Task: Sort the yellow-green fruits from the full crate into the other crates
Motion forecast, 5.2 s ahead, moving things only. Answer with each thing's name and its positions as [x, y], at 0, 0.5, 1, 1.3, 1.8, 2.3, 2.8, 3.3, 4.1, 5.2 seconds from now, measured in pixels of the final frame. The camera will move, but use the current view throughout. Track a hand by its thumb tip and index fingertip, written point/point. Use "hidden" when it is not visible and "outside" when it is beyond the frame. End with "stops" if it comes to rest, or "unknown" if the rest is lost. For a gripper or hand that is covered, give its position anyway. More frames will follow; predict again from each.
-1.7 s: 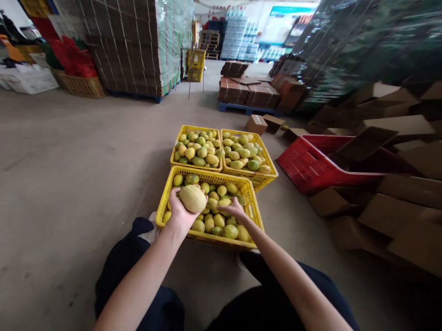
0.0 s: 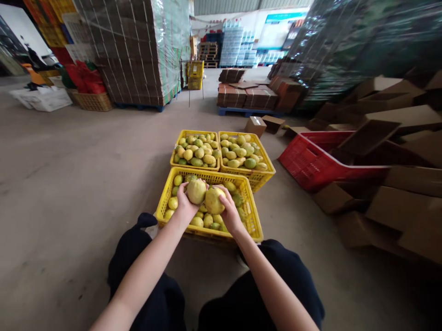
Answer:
pale yellow-green fruit: [196, 191] [200, 192] [198, 194] [198, 194] [199, 194] [196, 195] [193, 189] [189, 188] [189, 186] [204, 196]
plump yellow fruit: [215, 200] [217, 197] [218, 197] [218, 199] [219, 203] [216, 203] [218, 201] [218, 200] [225, 200] [225, 201]
left hand: [190, 182]/[198, 177] [195, 182]/[202, 177] [195, 182]/[202, 177] [193, 182]/[200, 178] [189, 181]/[195, 182] [190, 182]/[195, 185] [185, 179]/[191, 179] [180, 179]/[186, 177] [180, 176]/[186, 176] [201, 179]/[211, 187]
right hand: [219, 193]/[214, 188] [222, 187]/[215, 188] [213, 199]/[217, 188] [214, 199]/[217, 189] [218, 202]/[218, 192] [213, 203]/[216, 193] [223, 189]/[217, 191] [223, 188]/[217, 191] [233, 189]/[223, 190] [232, 189]/[224, 188]

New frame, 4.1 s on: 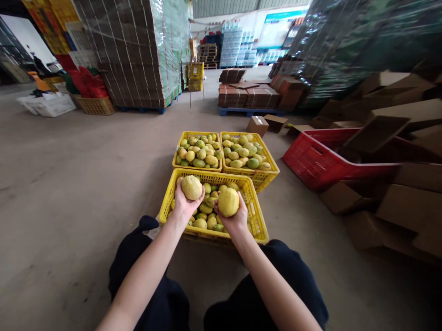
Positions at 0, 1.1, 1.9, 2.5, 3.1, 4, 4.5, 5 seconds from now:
pale yellow-green fruit: [191, 188] [207, 198] [204, 196] [202, 196] [198, 197] [198, 193] [195, 196] [193, 193]
plump yellow fruit: [229, 201] [228, 202] [226, 203] [224, 204] [217, 202] [216, 198] stops
left hand: [183, 178]/[188, 178] [204, 181]/[214, 188] [200, 182]/[210, 186] [197, 181]/[208, 186] [190, 187]/[194, 188] [193, 180]/[198, 184] [190, 183]/[196, 186] [188, 181]/[195, 184]
right hand: [236, 190]/[227, 192] [235, 190]/[227, 189] [232, 191]/[223, 191] [230, 192]/[223, 194] [221, 184]/[218, 189] [217, 186]/[214, 189] stops

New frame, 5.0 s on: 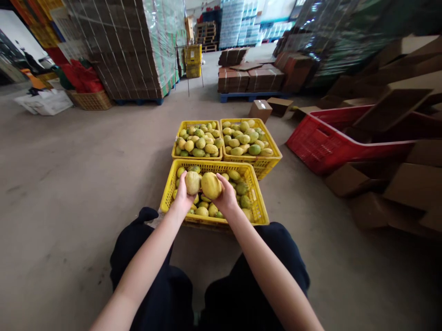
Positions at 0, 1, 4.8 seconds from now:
pale yellow-green fruit: [192, 182] [179, 189] hidden
plump yellow fruit: [211, 185] [206, 182] [248, 140]
left hand: [186, 171]/[193, 173] [175, 180]/[183, 175] [206, 207]/[206, 199]
right hand: [215, 173]/[211, 175] [210, 174]/[202, 174] [246, 137]/[245, 137]

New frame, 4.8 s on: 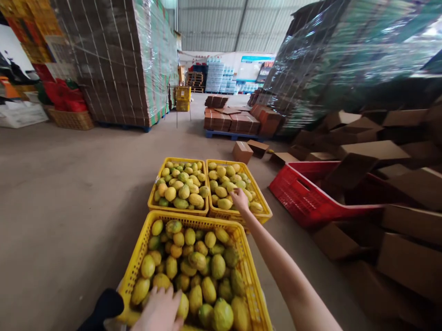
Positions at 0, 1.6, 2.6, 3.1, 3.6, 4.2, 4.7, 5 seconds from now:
smooth golden-yellow fruit: hidden hidden [218, 297] [230, 301] [224, 295] [198, 308] outside outside
ridged oblong yellow fruit: hidden hidden hidden hidden hidden [158, 297] outside outside
left hand: [179, 322]/[181, 291] [185, 252]/[179, 251] [158, 274]/[159, 268] unknown
right hand: [232, 192]/[231, 190] [227, 323]/[224, 304] [219, 275]/[220, 281] [233, 277]/[230, 284] [226, 273]/[224, 279] [203, 272]/[190, 287] outside outside

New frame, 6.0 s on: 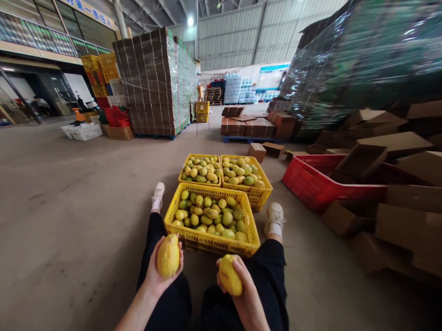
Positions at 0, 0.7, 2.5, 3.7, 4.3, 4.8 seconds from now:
smooth golden-yellow fruit: [230, 274] [208, 244] [199, 227] [181, 235] [182, 235] [186, 223]
ridged oblong yellow fruit: [168, 256] [178, 241] [185, 243] [201, 245] [202, 246] [210, 235]
left hand: [168, 239]/[176, 235] [174, 227]/[182, 222] [181, 224]/[198, 217] [179, 226]/[181, 223] [178, 225]/[181, 223] [180, 215]/[189, 213]
right hand: [232, 257]/[228, 265] [211, 232]/[209, 235] [180, 248]/[187, 228] [208, 233]/[201, 233] [210, 234]/[202, 235] [217, 224]/[209, 225]

